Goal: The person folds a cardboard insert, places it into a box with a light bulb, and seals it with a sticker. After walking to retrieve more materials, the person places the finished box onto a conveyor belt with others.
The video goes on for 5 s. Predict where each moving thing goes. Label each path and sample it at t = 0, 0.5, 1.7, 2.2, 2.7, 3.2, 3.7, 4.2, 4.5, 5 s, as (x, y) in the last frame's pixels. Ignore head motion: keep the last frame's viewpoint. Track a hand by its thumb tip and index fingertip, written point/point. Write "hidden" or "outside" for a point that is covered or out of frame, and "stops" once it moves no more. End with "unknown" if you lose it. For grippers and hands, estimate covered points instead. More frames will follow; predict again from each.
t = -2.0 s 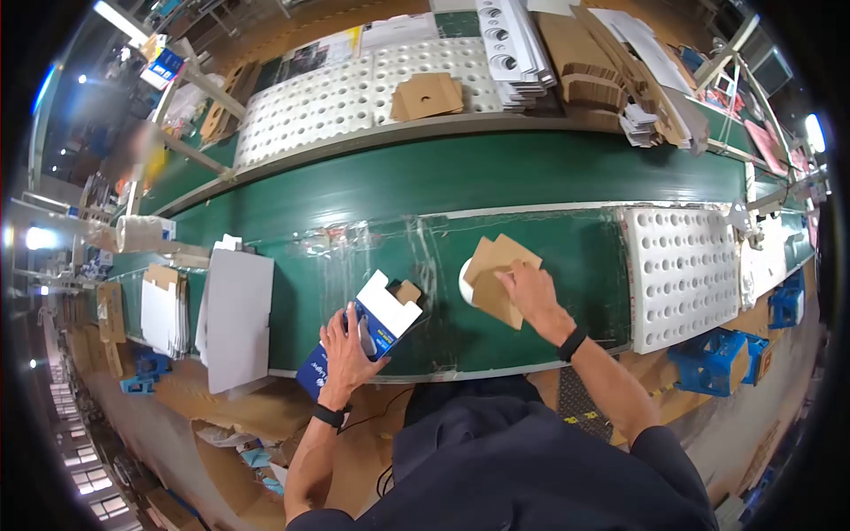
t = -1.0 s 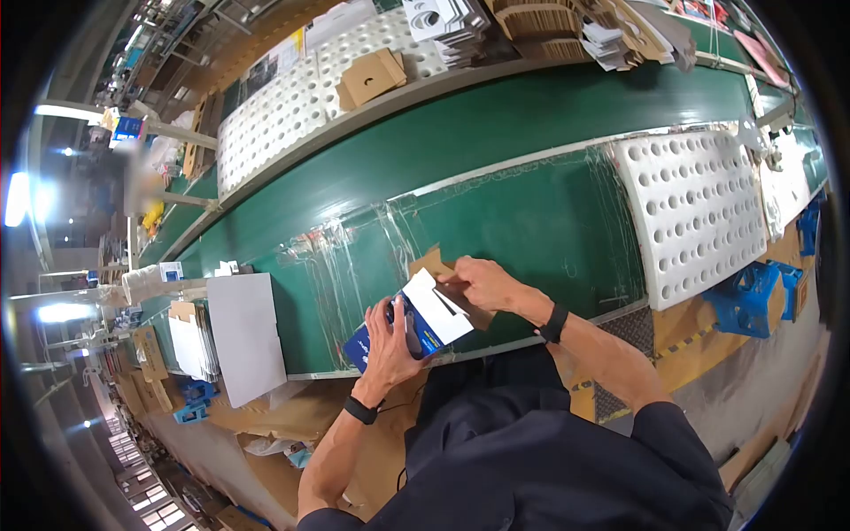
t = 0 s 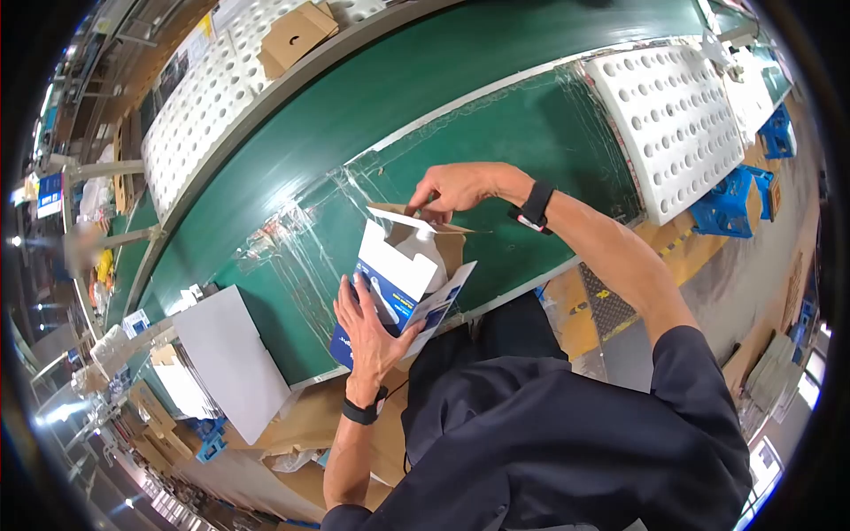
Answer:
blue and white light bulb box: (396, 285) (397, 300) (410, 290) (425, 224) (444, 246) (438, 263) (427, 285) (436, 290) (431, 259) (398, 261)
brown cardboard insert: (422, 222) (438, 238) (443, 235) hidden hidden hidden hidden hidden hidden hidden
white light bulb: (420, 247) hidden hidden hidden hidden hidden hidden hidden hidden (410, 293)
left hand: (420, 324)/(355, 274) (469, 298)/(465, 283) (430, 330)/(377, 293) (470, 244)/(389, 235) (406, 197)/(385, 188) (399, 242)/(406, 225) (385, 252)/(380, 243) (407, 252)/(403, 241) (412, 275)/(397, 243) (347, 247)/(385, 245)
right hand: (429, 215)/(411, 222) (439, 239)/(426, 236) (423, 260)/(412, 259) (399, 186)/(391, 188) (421, 185)/(413, 190) (439, 200)/(436, 196) (413, 241)/(410, 239) (426, 265)/(411, 247) (435, 193)/(430, 213) (474, 308)/(462, 298)

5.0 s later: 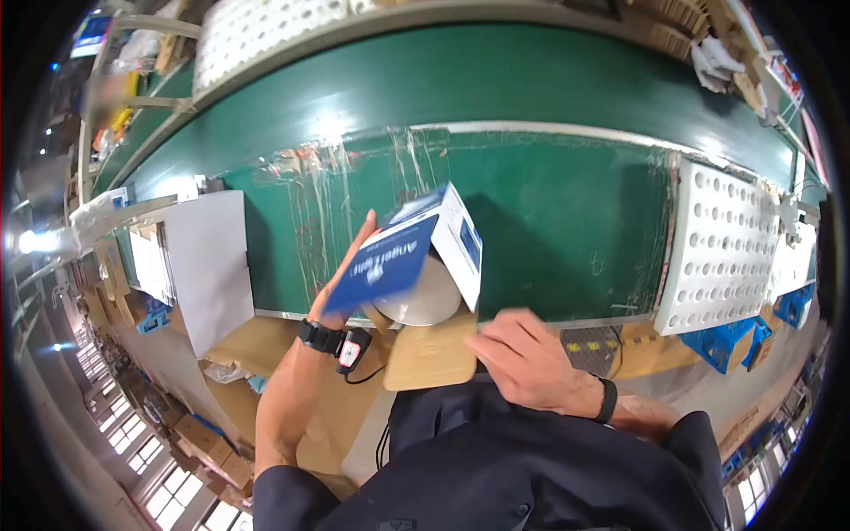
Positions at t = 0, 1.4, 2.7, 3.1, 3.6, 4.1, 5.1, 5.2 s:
blue and white light bulb box: (425, 259) (464, 322) (460, 291) (467, 286) (468, 268) (468, 257) (474, 276) (474, 270)
white light bulb: (422, 295) hidden hidden hidden (466, 245) (481, 238) hidden hidden
left hand: (380, 220)/(419, 236) (456, 312)/(486, 311) (476, 309)/(485, 288) (471, 303)/(476, 288) (486, 283)/(488, 273) (492, 276)/(489, 269) (472, 307)/(445, 258) (464, 298)/(440, 267)
right hand: (484, 353)/(479, 341) (493, 335)/(495, 314) (455, 327)/(527, 312) (465, 308)/(521, 292) (510, 292)/(532, 278) (491, 288)/(495, 285) (471, 288)/(475, 231) (486, 268)/(490, 259)

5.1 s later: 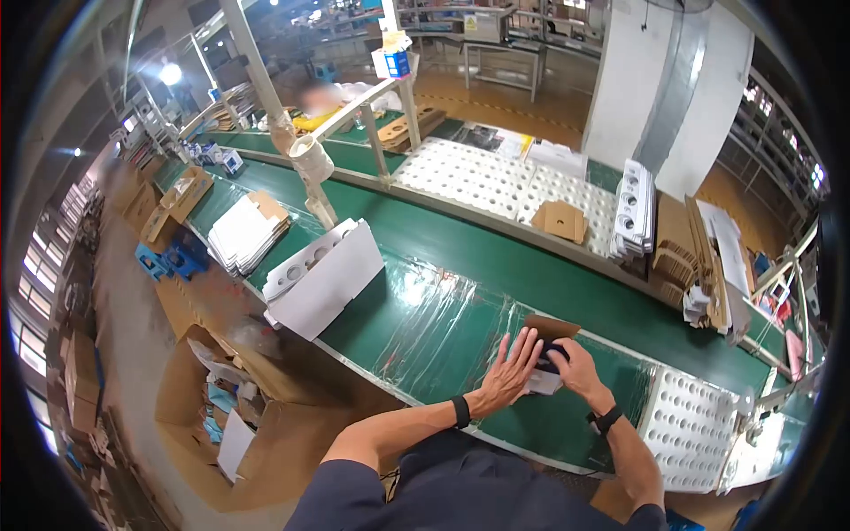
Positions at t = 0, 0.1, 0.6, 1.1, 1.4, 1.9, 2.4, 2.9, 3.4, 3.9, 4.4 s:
blue and white light bulb box: (545, 361) (544, 360) (540, 361) (534, 352) (522, 357) (523, 357) (524, 355) (522, 356) (516, 355) (525, 345) (515, 337)
left hand: (525, 392)/(539, 343) (523, 385)/(537, 344) (514, 391)/(517, 382) (500, 373)/(503, 370) (498, 382)/(519, 371) (497, 377)/(525, 360) (499, 379)/(514, 354) (489, 379)/(510, 364) (509, 360)/(491, 342) (549, 350)/(528, 316) (536, 348)/(531, 307)
right hand: (544, 362)/(556, 337) (553, 358)/(552, 360) (538, 399)/(540, 389) (571, 358)/(580, 338) (525, 358)/(539, 340) (536, 358)/(528, 337) (529, 377)/(521, 359) (540, 383)/(530, 370) (531, 357)/(544, 339) (516, 410)/(524, 393) (506, 405)/(507, 394)

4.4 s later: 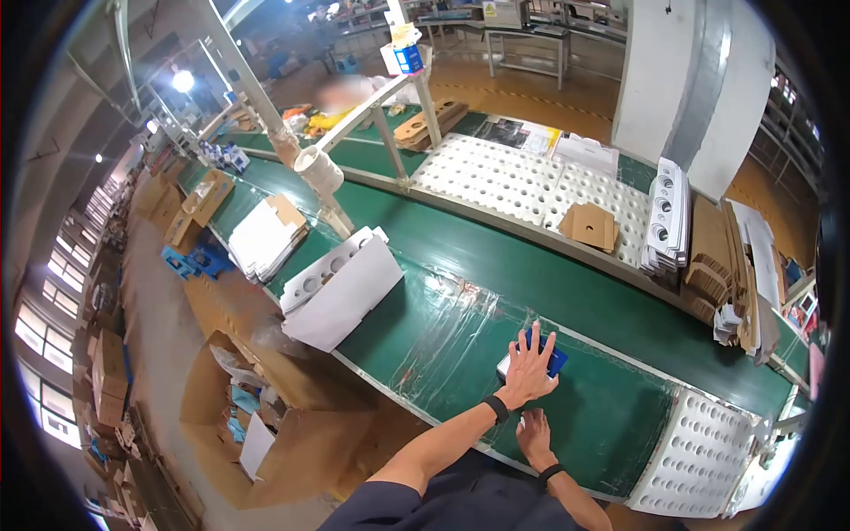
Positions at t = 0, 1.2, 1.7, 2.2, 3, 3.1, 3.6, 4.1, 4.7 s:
blue and white light bulb box: (534, 361) (437, 227) (429, 225) (427, 222) (398, 212) stops
left hand: (555, 373)/(552, 331) (459, 227)/(447, 199) (448, 226)/(438, 198) (449, 219)/(439, 196) (445, 204)/(425, 175) (462, 207)/(446, 177) (560, 434)/(569, 407) outside/(631, 525) (659, 511)/(655, 510)
right hand: (521, 425)/(524, 414) (538, 332)/(536, 332) (514, 346)/(514, 345) (505, 367)/(505, 367) (537, 416)/(536, 414) (538, 427)/(537, 426) (576, 461)/(580, 455) outside outside

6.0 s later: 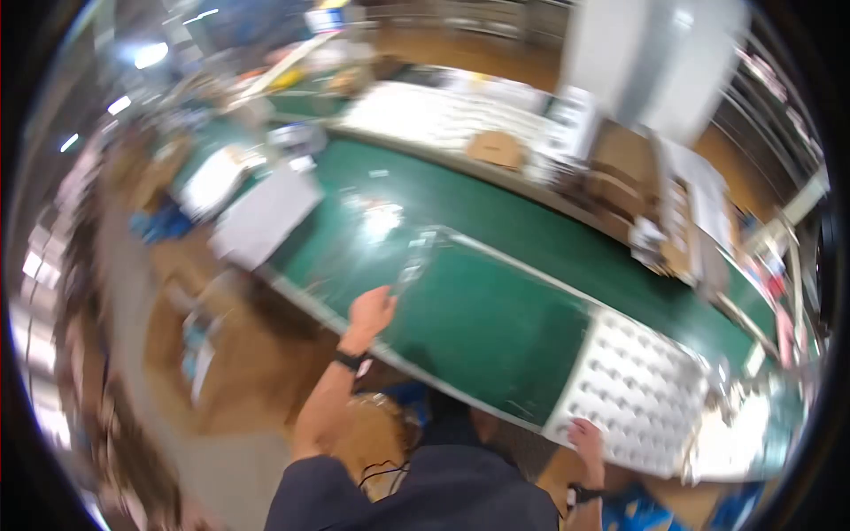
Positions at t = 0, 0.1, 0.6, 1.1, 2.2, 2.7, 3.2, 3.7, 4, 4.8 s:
left hand: (393, 298)/(386, 290) (441, 298)/(438, 289) (514, 488)/(525, 477) outside unknown
right hand: (570, 426)/(569, 422) (559, 427)/(561, 418) outside outside outside outside outside unknown

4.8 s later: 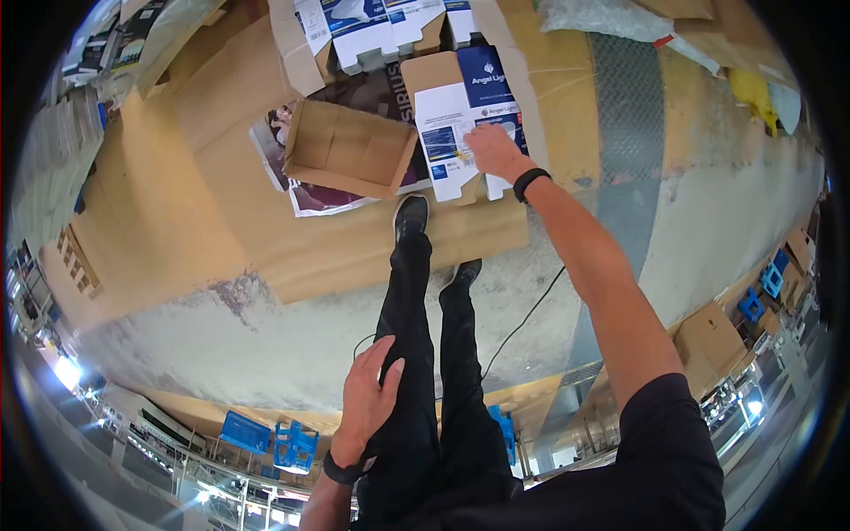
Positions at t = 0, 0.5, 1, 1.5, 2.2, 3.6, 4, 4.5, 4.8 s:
stack of flat blue and white boxes: (467, 122) (467, 122) (478, 161) (519, 281) (637, 488) (614, 473) (625, 461) (638, 451) (637, 449)
left hand: (402, 363)/(393, 340) (423, 354)/(416, 332) (434, 168)/(419, 156) (454, 268)/(438, 251) (641, 479)/(635, 475) (637, 458)/(628, 457) (638, 451)/(634, 447) (638, 447)/(639, 443) (638, 453)/(641, 447)
right hand: (476, 143)/(474, 138) (477, 149)/(472, 142) (490, 186)/(505, 185) (540, 324)/(551, 335) outside (615, 498)/(617, 499) (627, 481)/(628, 480) (635, 465)/(636, 465) (633, 459)/(634, 458)

